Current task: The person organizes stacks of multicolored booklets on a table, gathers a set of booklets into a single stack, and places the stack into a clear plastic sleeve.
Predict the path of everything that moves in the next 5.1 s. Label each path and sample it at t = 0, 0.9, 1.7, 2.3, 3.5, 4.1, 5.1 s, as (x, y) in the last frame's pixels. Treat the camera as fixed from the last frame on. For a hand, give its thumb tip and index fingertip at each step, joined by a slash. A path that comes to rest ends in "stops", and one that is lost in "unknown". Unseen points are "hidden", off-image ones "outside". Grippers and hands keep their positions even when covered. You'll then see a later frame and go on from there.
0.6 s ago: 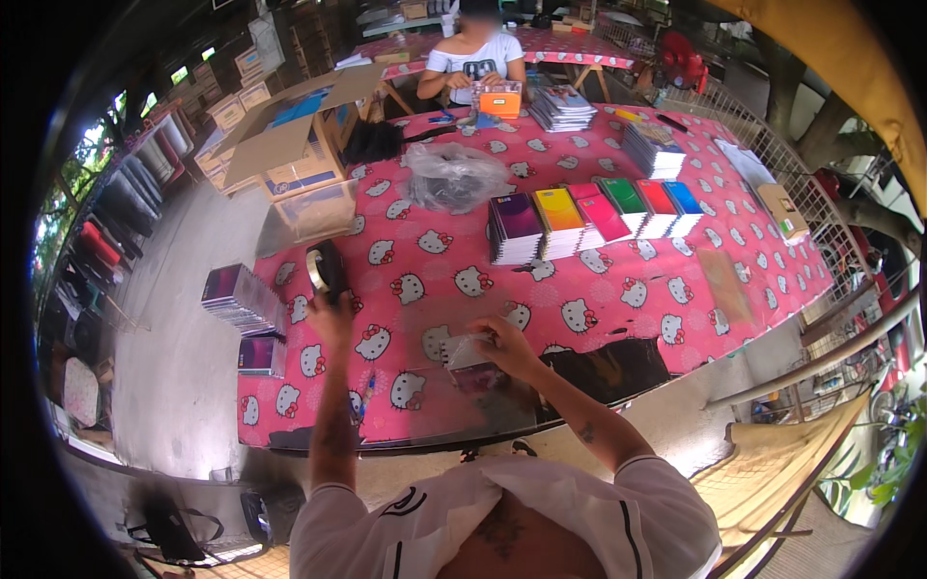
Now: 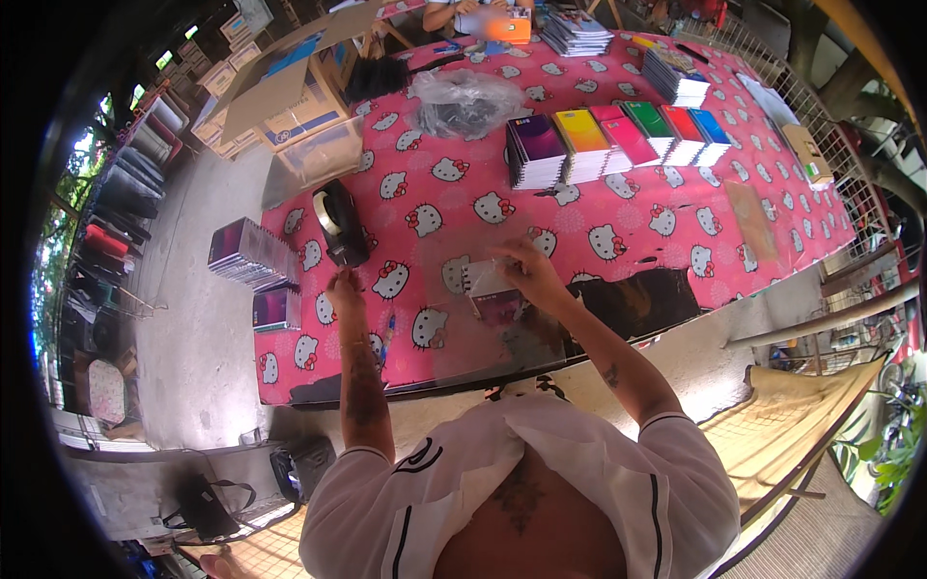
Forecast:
plastic-wrapped booklet pack: (494, 289) (499, 284) (275, 286) stops
yellow booklet: (579, 130) (579, 130) (579, 130) (579, 130) (579, 130) (579, 130) (689, 210)
left hand: (348, 258)/(350, 260) (465, 273)/(461, 248) (267, 296)/(269, 286) (656, 212)/(655, 177) (653, 160)/(656, 138) (686, 217)/(664, 214) (666, 183)/(656, 190)
right hand: (513, 271)/(502, 251) (515, 295)/(536, 245) (506, 299)/(506, 282) (716, 185)/(726, 163) (673, 151)/(669, 130) (706, 204)/(707, 186) (717, 184)/(713, 172)

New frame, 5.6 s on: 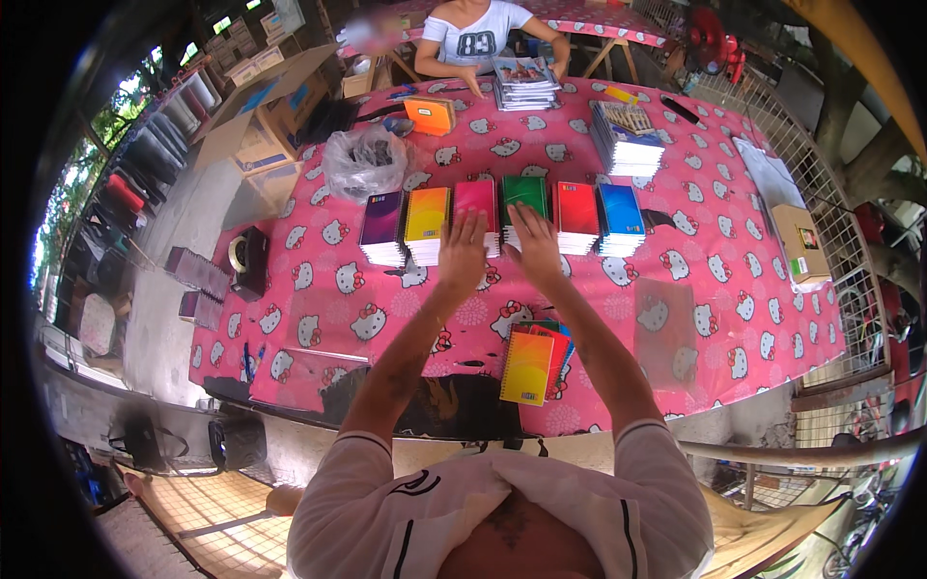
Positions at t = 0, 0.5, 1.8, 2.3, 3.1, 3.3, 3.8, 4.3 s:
stack of multicolored booklets: (535, 360) (535, 360) (520, 368) (422, 403) (424, 385) (425, 389) (416, 390) (306, 352)
green booklet: (524, 198) (521, 346) hidden hidden hidden hidden hidden hidden
pink booklet: (474, 204) (502, 278) hidden hidden hidden hidden hidden hidden
left hand: (488, 243)/(491, 221) (462, 327)/(467, 311) (504, 346)/(504, 335) (440, 410)/(430, 356) (447, 396)/(433, 354) (435, 399)/(427, 350) (438, 399)/(426, 355) (318, 334)/(318, 338)
right hand: (524, 241)/(519, 217) (566, 339)/(555, 333) (524, 342)/(536, 333) (483, 386)/(487, 345) (425, 394)/(457, 350) (431, 396)/(458, 354) (434, 390)/(454, 348) (340, 343)/(351, 344)

